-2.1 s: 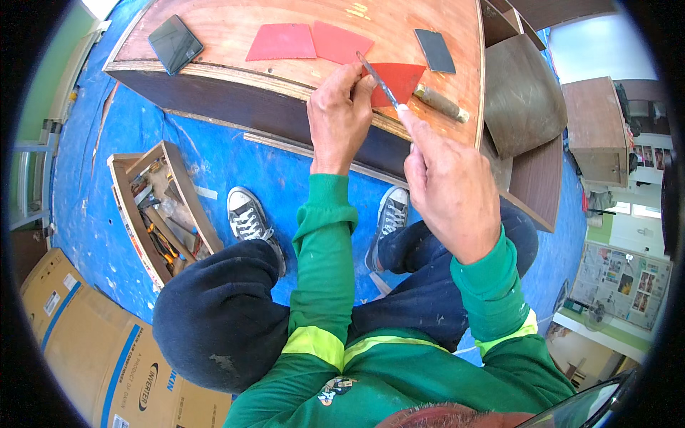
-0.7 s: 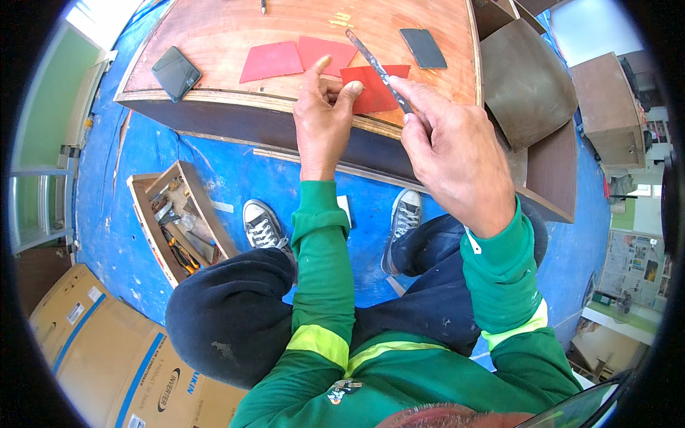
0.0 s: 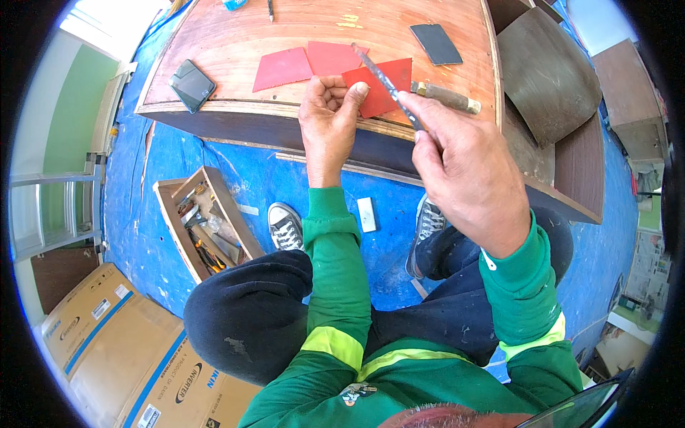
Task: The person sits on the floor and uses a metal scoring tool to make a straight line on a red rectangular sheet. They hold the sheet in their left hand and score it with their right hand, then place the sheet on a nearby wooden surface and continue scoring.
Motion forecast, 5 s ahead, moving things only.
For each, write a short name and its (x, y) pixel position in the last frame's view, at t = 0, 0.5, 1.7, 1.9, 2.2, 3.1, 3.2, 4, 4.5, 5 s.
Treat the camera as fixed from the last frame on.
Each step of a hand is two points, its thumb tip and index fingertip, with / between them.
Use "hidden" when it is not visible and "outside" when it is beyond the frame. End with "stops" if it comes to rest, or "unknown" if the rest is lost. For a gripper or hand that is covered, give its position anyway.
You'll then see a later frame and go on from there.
red plastic sheet: (378, 88) (386, 88) (390, 88) (393, 88) (397, 85) (393, 77) (391, 76) (387, 81) (383, 84) (384, 86)
thin metal scoring blade: (389, 87) (373, 97) (372, 90) (366, 87) (361, 84) (363, 69) (365, 74) (379, 101) (392, 103) (387, 101)
left hand: (364, 85)/(348, 82) (364, 88)/(355, 79) (364, 88)/(357, 78) (366, 90)/(360, 80) (367, 91)/(363, 81) (370, 87)/(361, 80) (369, 87)/(359, 80) (363, 85)/(354, 78) stops
right hand: (426, 133)/(405, 96) (411, 143)/(391, 109) (415, 148)/(394, 110) (405, 147)/(387, 106) (389, 137)/(376, 100) (385, 114)/(383, 83) (393, 121)/(385, 86) (412, 157)/(400, 120) (417, 153)/(407, 116) (412, 155)/(407, 117)

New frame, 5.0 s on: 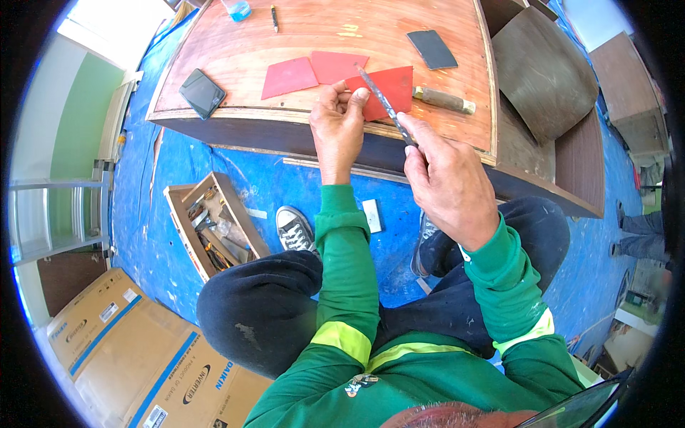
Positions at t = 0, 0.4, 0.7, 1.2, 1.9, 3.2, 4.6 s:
red plastic sheet: (383, 91) (383, 85) (375, 82) (362, 74) (373, 88) (381, 93) (385, 93)
thin metal scoring blade: (385, 104) (385, 93) (384, 91) (374, 111) (364, 88) (368, 103) (353, 96)
right hand: (410, 153)/(404, 119) (409, 143)/(407, 114) (409, 144)/(412, 127) (399, 159)/(396, 126) (404, 142)/(392, 104) (415, 152)/(388, 110) (403, 141)/(373, 107)

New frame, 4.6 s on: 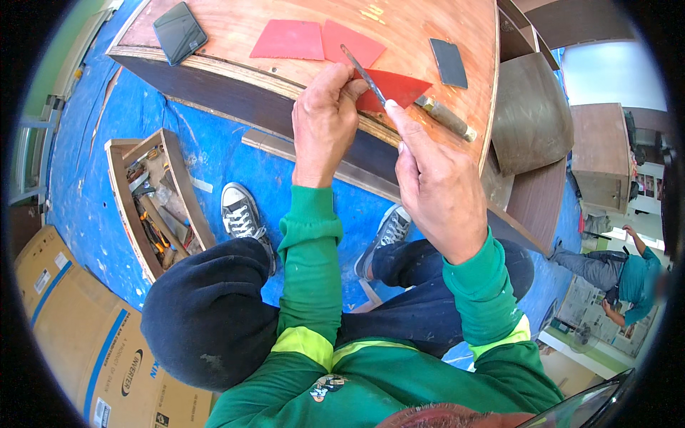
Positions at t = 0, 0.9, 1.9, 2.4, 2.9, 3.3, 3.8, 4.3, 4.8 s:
red plastic sheet: (395, 89) (393, 86) (392, 86) (394, 85) (360, 69) (393, 85) (393, 86) (393, 85) (403, 84)
thin metal scoring blade: (370, 83) (387, 89) (382, 98) (369, 77) (344, 28) (377, 88) (379, 92) (379, 91) (347, 43)
right hand: (408, 151)/(391, 105) (413, 151)/(404, 102) (415, 164)/(401, 117) (399, 152)/(393, 96) (369, 84)/(364, 44) (403, 147)/(395, 98) (408, 157)/(399, 107) (412, 160)/(398, 112) (372, 111)/(371, 63)

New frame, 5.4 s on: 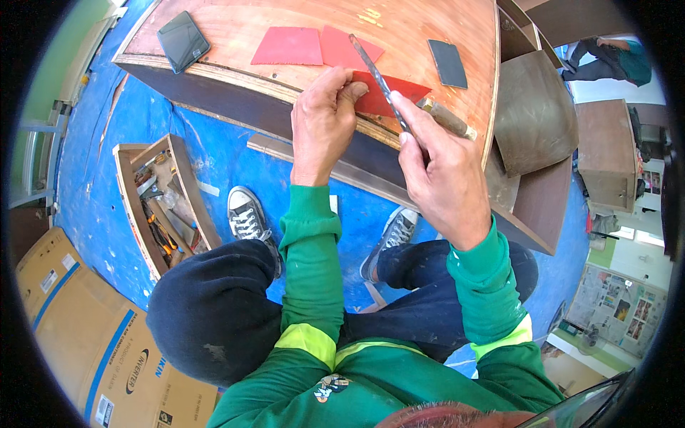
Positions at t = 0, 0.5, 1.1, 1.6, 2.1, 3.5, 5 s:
red plastic sheet: (387, 94) (390, 93) (391, 93) (393, 91) (366, 90) hidden (391, 92)
thin metal scoring blade: (381, 82) (377, 95) (382, 101) (366, 80) (353, 36) (342, 41) (378, 101)
right hand: (406, 137)/(396, 93) (404, 154)/(396, 107) (415, 170)/(404, 120) (397, 146)/(388, 98) (377, 99)/(371, 58) (365, 100)/(362, 62) (414, 170)/(399, 125)

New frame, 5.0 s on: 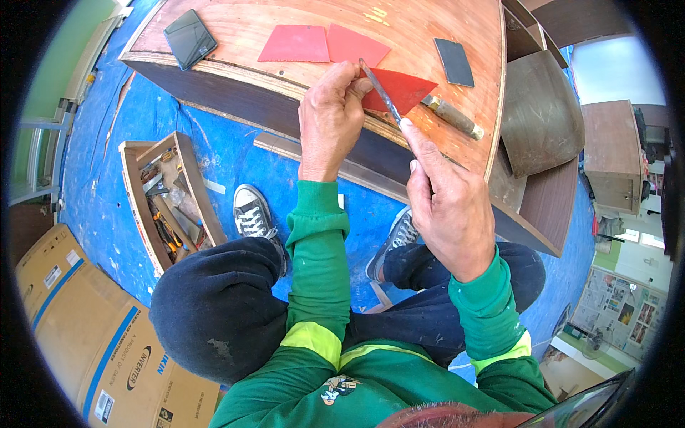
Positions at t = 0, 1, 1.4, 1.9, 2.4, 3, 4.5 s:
thin metal scoring blade: (385, 98) (359, 45) (392, 93) (392, 94) (389, 95) (394, 96) (383, 96)
right hand: (421, 167)/(406, 122) (383, 104)/(379, 63) (413, 153)/(408, 104) (418, 156)/(407, 113) (420, 159)/(408, 115) (422, 164)/(413, 117) (420, 171)/(408, 117)

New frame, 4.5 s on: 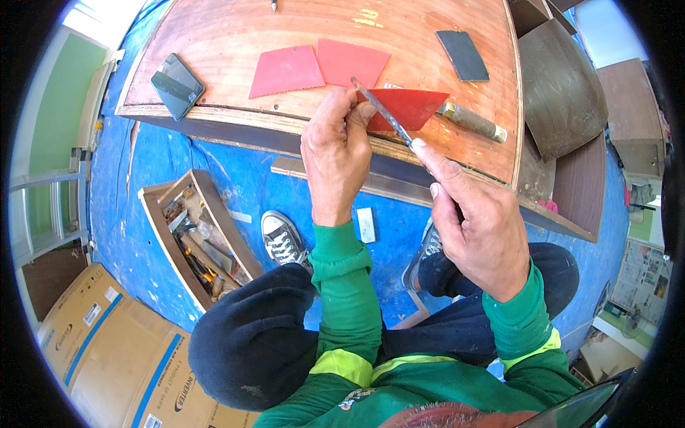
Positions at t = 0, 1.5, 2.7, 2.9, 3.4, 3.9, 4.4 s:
red plastic sheet: (405, 108) (398, 112) (401, 113) (402, 113) (407, 111) (412, 109) (390, 115)
thin metal scoring blade: (389, 118) (397, 117) (394, 119) (393, 121) (383, 115) (352, 81) (384, 84)
right hand: (440, 195)/(419, 140) (438, 181)/(419, 133) (444, 186)/(421, 137) (442, 189)/(421, 138) (428, 187)/(404, 133) (394, 147)/(376, 100) (417, 144)/(401, 97)

